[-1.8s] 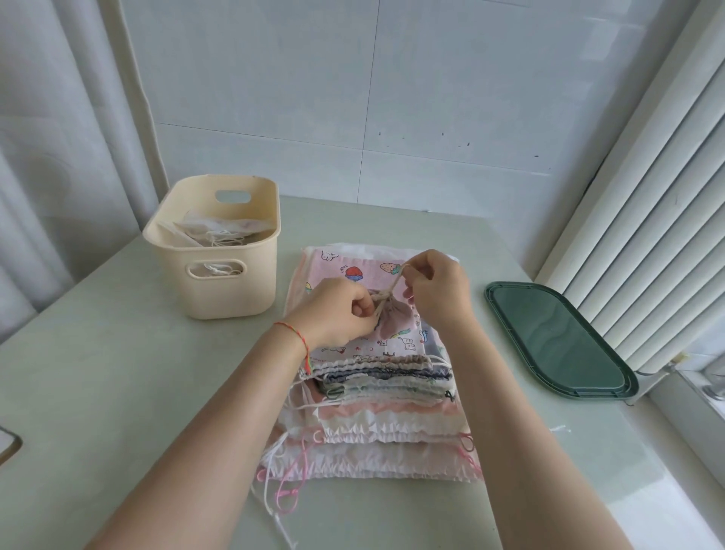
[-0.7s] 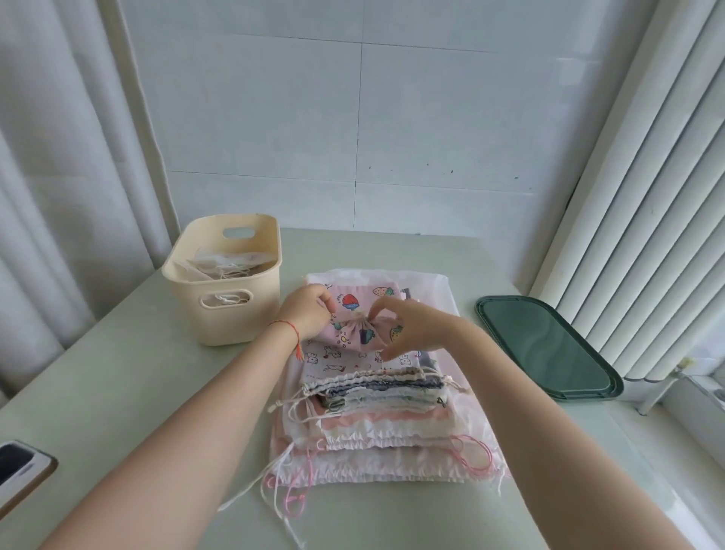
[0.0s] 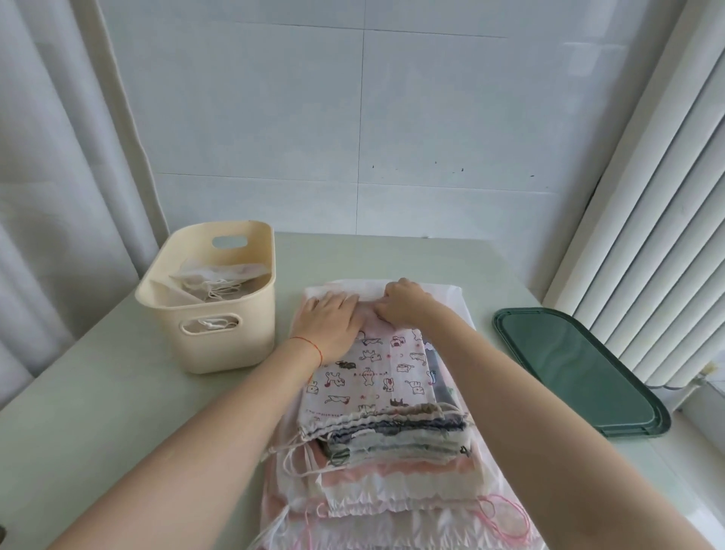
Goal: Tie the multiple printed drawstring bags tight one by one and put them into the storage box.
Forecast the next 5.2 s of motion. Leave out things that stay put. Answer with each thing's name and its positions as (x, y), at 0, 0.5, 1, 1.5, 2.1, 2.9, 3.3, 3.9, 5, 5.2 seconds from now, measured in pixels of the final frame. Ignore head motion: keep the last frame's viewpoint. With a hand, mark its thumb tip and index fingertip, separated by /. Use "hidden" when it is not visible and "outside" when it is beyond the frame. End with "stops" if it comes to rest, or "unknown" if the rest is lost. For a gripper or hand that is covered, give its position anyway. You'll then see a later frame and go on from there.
pink cartoon-print drawstring bag: (369, 318) (380, 316) (368, 264) (242, 215) (215, 156) (267, 243) hidden hidden (242, 267) (242, 267)
white animal-print drawstring bag: (367, 372) (367, 372) (367, 372) (367, 372) (367, 372) (367, 372) (367, 372) (367, 372) (372, 351) (371, 353)
cream plastic storage box: (213, 298) (213, 298) (213, 298) (252, 303) (265, 300) (266, 284) (264, 303) (233, 295) stops
left hand: (358, 309)/(356, 292) (357, 304)/(361, 301) (271, 249)/(276, 230) (179, 289)/(180, 295) (180, 257)/(174, 268) (176, 260)/(156, 276) (185, 259)/(178, 281) (216, 262)/(230, 260) (337, 371)/(331, 373) (328, 365)/(306, 381)
right hand: (381, 300)/(389, 300) (396, 288)/(381, 292) (364, 224)/(367, 216) (244, 189)/(249, 197) (237, 193)/(232, 186) (196, 292)/(208, 256) unknown

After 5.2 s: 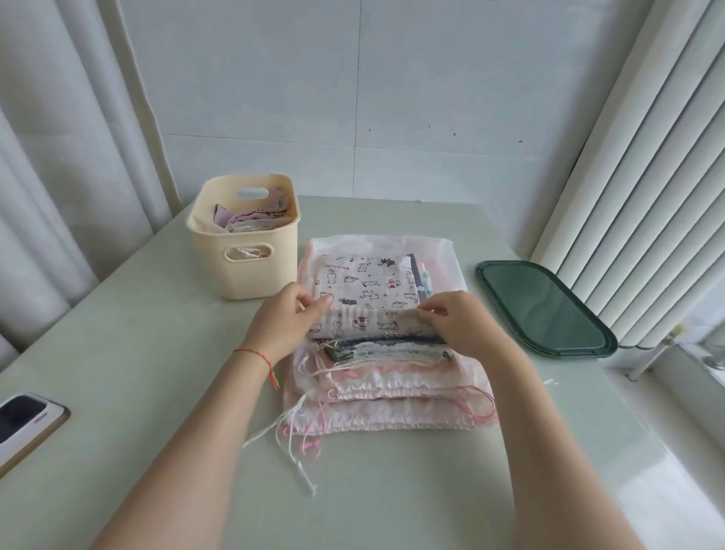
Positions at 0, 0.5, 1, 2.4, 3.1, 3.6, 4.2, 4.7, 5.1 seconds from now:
left hand: (328, 296)/(309, 310) (288, 299)/(274, 307) (348, 296)/(354, 313) (347, 316)/(357, 316) (352, 260)/(358, 263) (363, 276)/(362, 278) (366, 261)/(365, 281) (362, 262)/(368, 269) (366, 281)/(367, 263)
right hand: (418, 310)/(417, 315) (460, 284)/(459, 307) (399, 279)/(419, 312) (411, 264)/(414, 276) (385, 233)/(386, 250) (376, 277)/(388, 293) (371, 268)/(361, 246) (366, 274)/(373, 279) (377, 273)/(371, 261)

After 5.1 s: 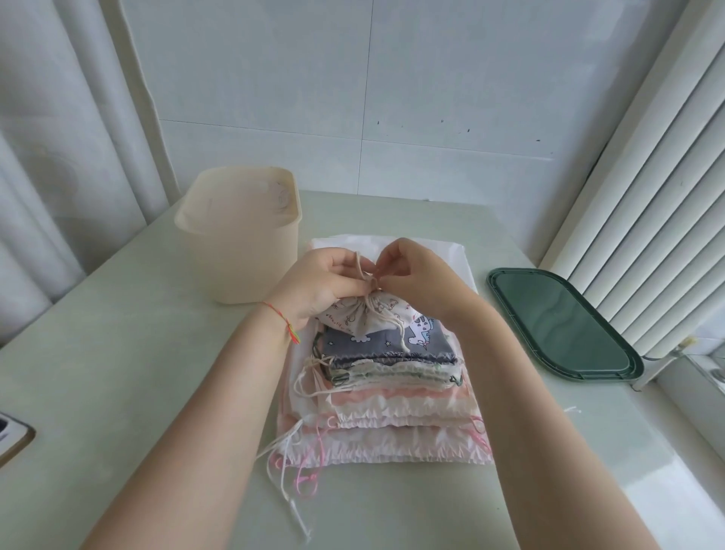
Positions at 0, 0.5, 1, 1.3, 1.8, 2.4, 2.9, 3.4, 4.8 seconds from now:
white animal-print drawstring bag: (372, 310) (377, 305) (379, 306) (376, 305) (381, 297) (370, 305) (377, 309) (381, 307) (378, 313)
left hand: (372, 291)/(374, 272) (374, 272)/(360, 260) (375, 265)/(375, 275) (368, 269)/(366, 279) (366, 270)/(369, 278) (367, 263)/(369, 266) (381, 284)/(353, 302) (363, 274)/(367, 295) (367, 274)/(372, 290)
right hand: (385, 282)/(379, 269) (381, 281)/(378, 255) (387, 282)/(379, 259) (418, 279)/(392, 268) (413, 243)/(429, 263) (371, 295)/(384, 286) (380, 291)/(381, 284) (388, 288)/(386, 289) (378, 284)/(369, 275)

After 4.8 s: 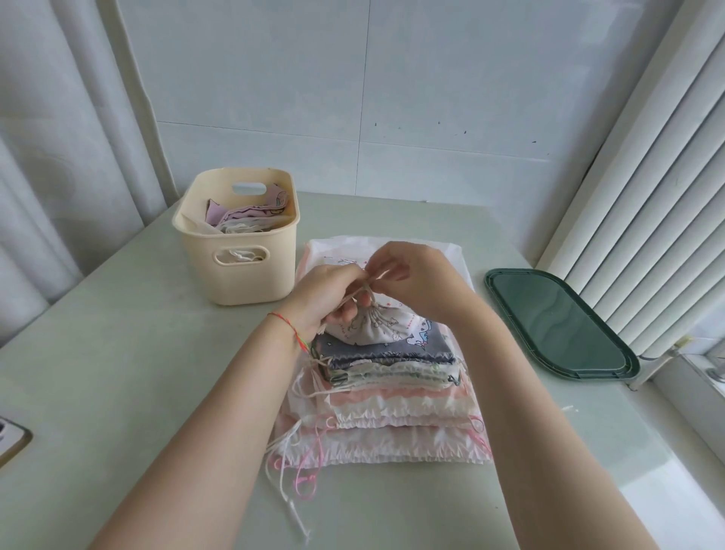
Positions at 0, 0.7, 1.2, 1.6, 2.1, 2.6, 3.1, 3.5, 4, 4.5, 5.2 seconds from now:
white animal-print drawstring bag: (376, 314) (372, 316) (370, 314) (370, 316) (375, 310) (378, 310) (377, 302) (379, 301) (371, 297) (369, 284) (381, 277)
left hand: (365, 275)/(370, 291) (370, 279)/(365, 274) (376, 282)/(372, 289) (372, 285)/(366, 298) (368, 281)/(371, 275) (377, 284)/(369, 287) (370, 277)/(361, 293) (369, 309)/(359, 314) (338, 292)/(343, 280) (346, 271)/(345, 273) (354, 263)/(353, 255)
right hand: (376, 285)/(367, 276) (366, 296)/(377, 270) (372, 282)/(376, 273) (380, 280)/(366, 279) (374, 283)/(376, 292) (379, 281)/(379, 288) (391, 265)/(401, 275) (398, 260)/(405, 269) (382, 311)/(390, 264) (387, 285)/(398, 289) (384, 259)/(402, 263)

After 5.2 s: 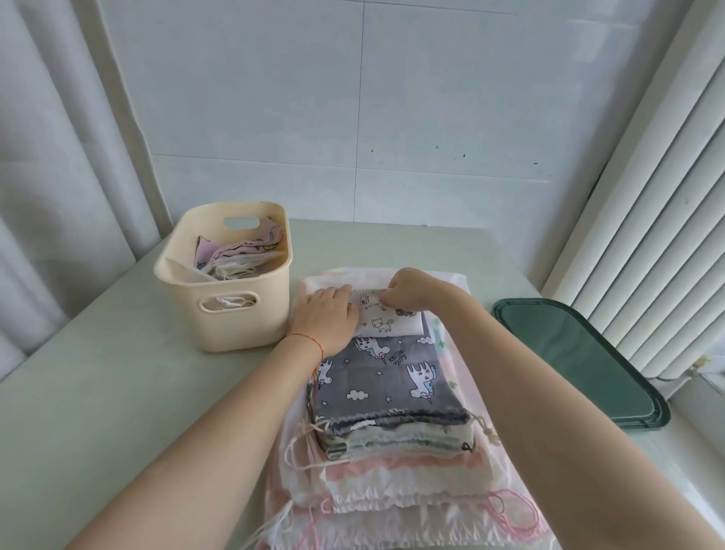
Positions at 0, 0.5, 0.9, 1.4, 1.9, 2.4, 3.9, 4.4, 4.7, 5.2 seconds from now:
white animal-print drawstring bag: (382, 315) (387, 296) (360, 318) (258, 199) (202, 156) (279, 211) (247, 242) stops
gray unicorn-print drawstring bag: (381, 376) (381, 376) (381, 376) (381, 376) (381, 376) (381, 376) (381, 376) (382, 340) (389, 337) (378, 340)
cream plastic storage box: (229, 279) (229, 279) (229, 279) (239, 280) (245, 273) (244, 266) (233, 283) stops
left hand: (353, 300)/(351, 290) (372, 294)/(376, 281) (340, 304)/(337, 289) (164, 243)/(158, 243) (174, 235)/(174, 242) (173, 238)/(166, 245) (344, 335)/(342, 353) (406, 415)/(403, 410) (398, 371)/(392, 362) (339, 352)/(331, 366)
right hand: (385, 295)/(403, 300) (412, 279)/(406, 271) (339, 300)/(352, 300) (259, 180)/(266, 179) (245, 195)/(225, 178) (221, 252)/(233, 208) (415, 337)/(425, 345) (423, 374)/(446, 393) (443, 357)/(454, 374) (446, 340)/(434, 351)

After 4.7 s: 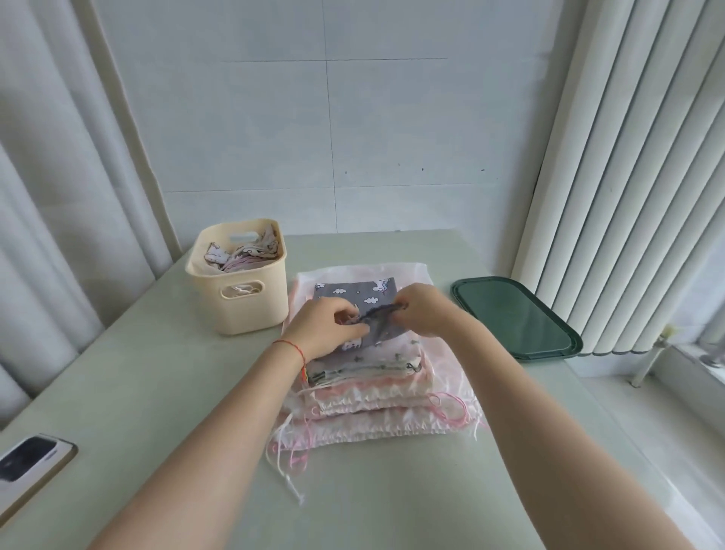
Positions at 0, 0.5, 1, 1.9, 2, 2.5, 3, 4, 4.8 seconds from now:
gray unicorn-print drawstring bag: (362, 311) (356, 315) (356, 320) (349, 321) (350, 320) (345, 301) (346, 303) (356, 328) (352, 306)
left hand: (365, 325)/(361, 321) (322, 321)/(317, 332) (306, 305)/(286, 336) (329, 309)/(311, 331) (320, 307)/(302, 336) (339, 301)/(347, 326) (339, 300)/(347, 336) (331, 299)/(339, 302) (329, 285)/(336, 293)
right hand: (399, 315)/(406, 323) (400, 302)/(391, 309) (419, 303)/(416, 313) (368, 303)/(371, 325) (376, 307)/(382, 327) (337, 329)/(336, 311) (345, 323)/(354, 322) (372, 323)/(377, 296) (374, 282)/(391, 300)

